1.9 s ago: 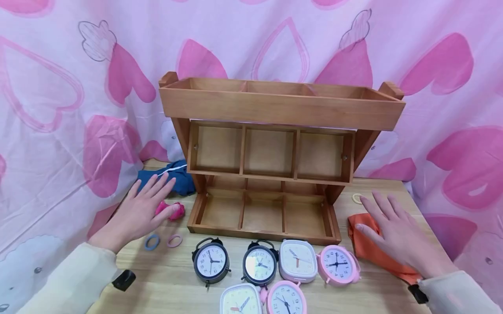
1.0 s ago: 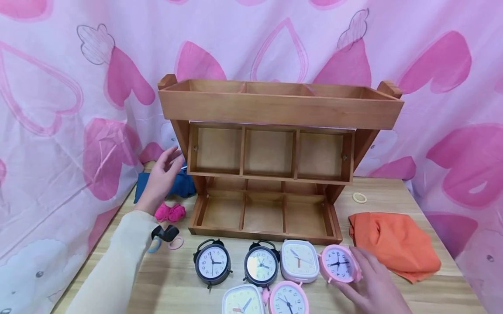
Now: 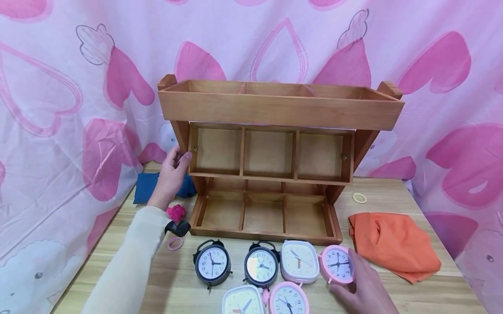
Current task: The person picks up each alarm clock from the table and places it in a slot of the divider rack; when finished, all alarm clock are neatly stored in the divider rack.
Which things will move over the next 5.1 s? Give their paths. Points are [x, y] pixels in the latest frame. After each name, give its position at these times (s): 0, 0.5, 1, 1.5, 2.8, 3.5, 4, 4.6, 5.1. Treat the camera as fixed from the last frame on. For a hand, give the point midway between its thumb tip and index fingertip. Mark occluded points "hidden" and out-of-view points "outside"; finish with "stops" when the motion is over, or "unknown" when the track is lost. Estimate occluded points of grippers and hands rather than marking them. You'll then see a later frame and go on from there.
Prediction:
small round pink alarm clock: [338, 265] [338, 265] [342, 267] [338, 244] [303, 216] stops
right hand: [340, 270] [339, 269] [345, 272] [341, 249] [308, 219] [313, 217] [326, 227] [312, 256] [305, 262]

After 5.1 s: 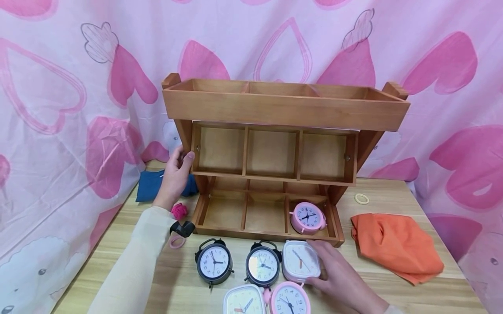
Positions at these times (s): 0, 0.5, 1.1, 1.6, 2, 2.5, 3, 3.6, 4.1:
small square white alarm clock: [302, 261] [302, 261] [301, 262] [301, 263] [309, 265] [306, 238] [279, 212] [266, 213] [267, 214]
right hand: [307, 262] [304, 264] [301, 266] [300, 267] [308, 269] [309, 245] [280, 217] [265, 217] [269, 218]

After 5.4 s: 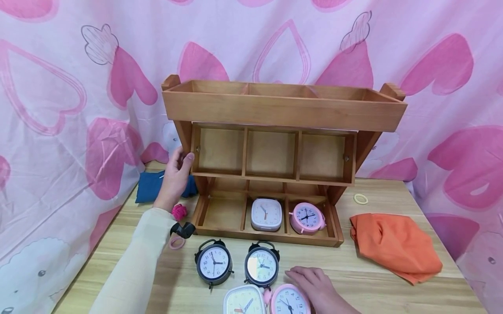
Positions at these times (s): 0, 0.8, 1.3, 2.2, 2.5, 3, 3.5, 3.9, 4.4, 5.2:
pink twin-bell alarm clock: [290, 305] [290, 305] [299, 279] [249, 221] [236, 215] [222, 211] [222, 213] [227, 213] stops
right hand: [288, 300] [288, 307] [296, 282] [248, 224] [234, 217] [221, 212] [222, 214] [229, 209] [264, 217] [270, 263]

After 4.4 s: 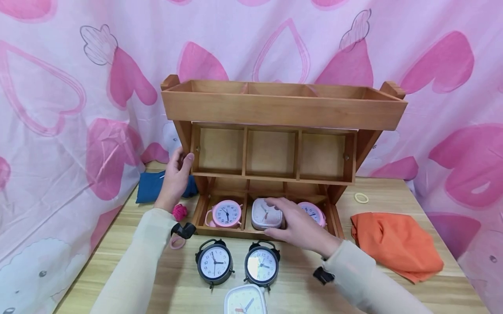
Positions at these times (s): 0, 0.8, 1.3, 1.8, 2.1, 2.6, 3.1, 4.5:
black twin-bell alarm clock: [262, 265] [262, 265] [262, 265] [262, 265] [266, 265] [287, 257] [308, 223] [324, 160]
right hand: [264, 217] [271, 263] [266, 266] [263, 266] [267, 268] [291, 259] [314, 226] [328, 165]

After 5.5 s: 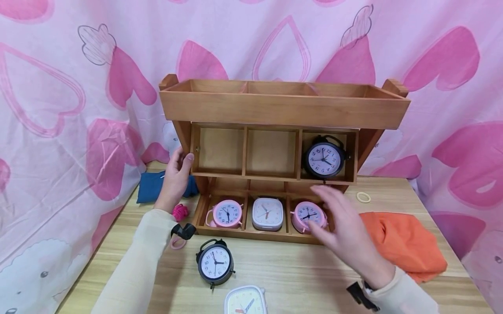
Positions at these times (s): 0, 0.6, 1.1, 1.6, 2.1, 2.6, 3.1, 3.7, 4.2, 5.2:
larger square white alarm clock: [245, 307] [245, 307] [245, 307] [246, 307] [264, 272] [270, 204] [277, 160] [271, 156] stops
right hand: [310, 206] [267, 265] [243, 304] [241, 308] [260, 272] [271, 204] [278, 160] [270, 157] [271, 163] [229, 264]

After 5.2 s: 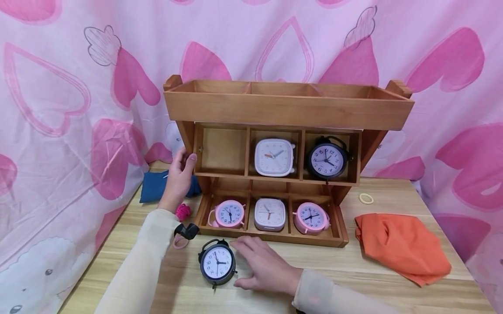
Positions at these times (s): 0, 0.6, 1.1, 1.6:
black twin-bell alarm clock: [218, 263] [217, 263] [222, 263] [232, 213]
right hand: [231, 264] [213, 266] [218, 264] [227, 216]

